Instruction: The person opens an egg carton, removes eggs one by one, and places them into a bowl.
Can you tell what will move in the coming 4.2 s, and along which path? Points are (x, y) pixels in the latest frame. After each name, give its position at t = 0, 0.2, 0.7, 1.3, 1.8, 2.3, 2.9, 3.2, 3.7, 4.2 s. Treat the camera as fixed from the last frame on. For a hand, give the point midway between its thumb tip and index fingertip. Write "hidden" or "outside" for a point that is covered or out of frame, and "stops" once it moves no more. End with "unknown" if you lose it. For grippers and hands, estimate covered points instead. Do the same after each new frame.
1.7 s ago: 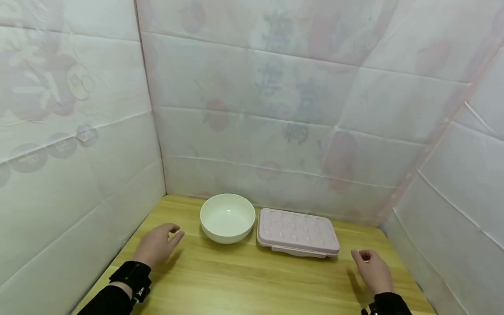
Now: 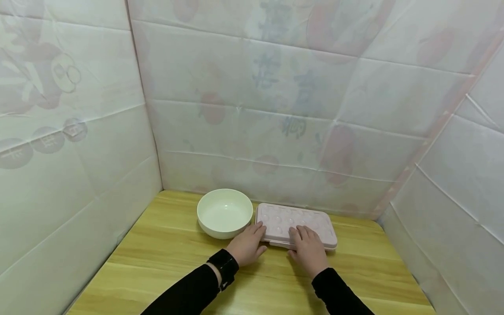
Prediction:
left hand: (262, 240) (263, 240) (263, 240) (259, 230) stops

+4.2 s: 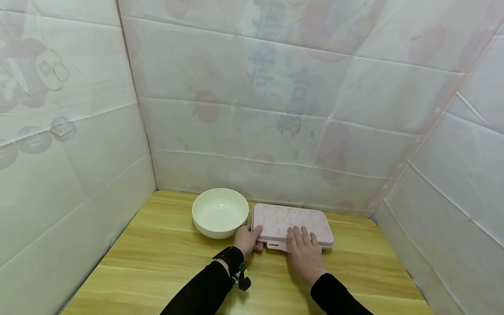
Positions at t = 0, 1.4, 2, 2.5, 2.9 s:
right hand: (288, 241) (324, 232) (322, 233) (322, 235) (328, 231)

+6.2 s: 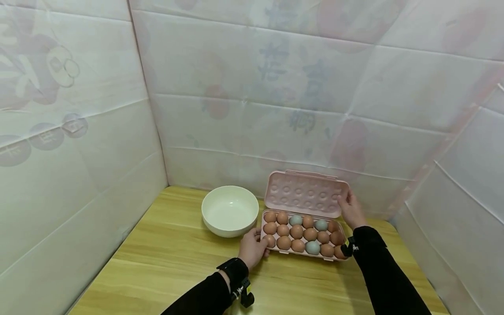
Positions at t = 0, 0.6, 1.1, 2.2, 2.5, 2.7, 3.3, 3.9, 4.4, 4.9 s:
right hand: (342, 192) (341, 195) (339, 198) (345, 197) (346, 198) (346, 199) (339, 201) (338, 202) (342, 203) (345, 204)

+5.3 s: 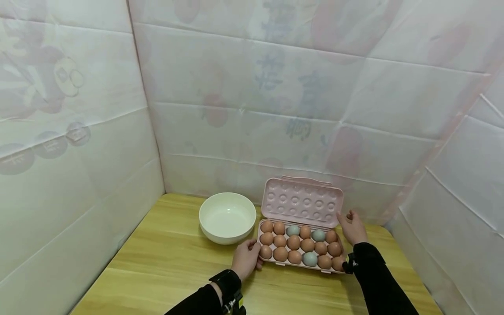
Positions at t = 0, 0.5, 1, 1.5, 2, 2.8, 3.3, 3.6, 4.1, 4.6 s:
left hand: (254, 244) (255, 246) (253, 246) (252, 247) (254, 251) (257, 252) (258, 251) (259, 251) (265, 250) (267, 256)

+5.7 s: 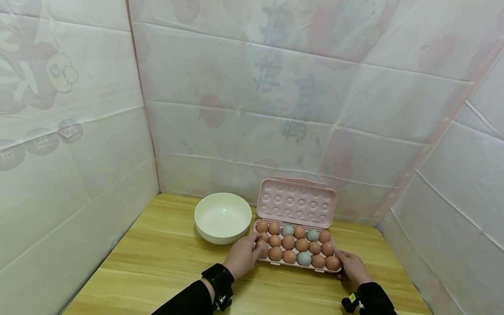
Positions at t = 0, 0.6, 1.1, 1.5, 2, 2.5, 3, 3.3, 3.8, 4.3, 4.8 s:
brown egg: (261, 247) (239, 219) (225, 213) (226, 222) (228, 223) (227, 224) stops
left hand: (258, 245) (239, 216) (220, 212) (219, 222) (220, 224) (221, 224) (257, 222) (262, 239) stops

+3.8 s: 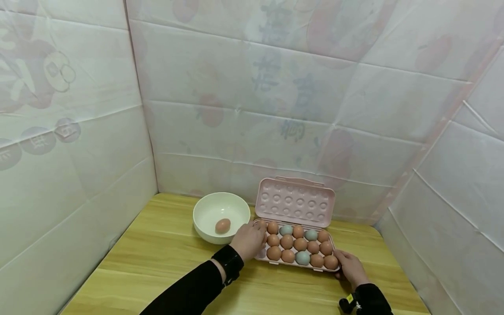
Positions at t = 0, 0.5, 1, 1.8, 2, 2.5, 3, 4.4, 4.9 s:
brown egg: hidden hidden hidden (250, 214) (230, 209) (213, 218) (212, 222) (212, 228) (217, 231)
left hand: (260, 239) (260, 239) (260, 239) (246, 221) (224, 215) (205, 221) (204, 223) (208, 224) (217, 215)

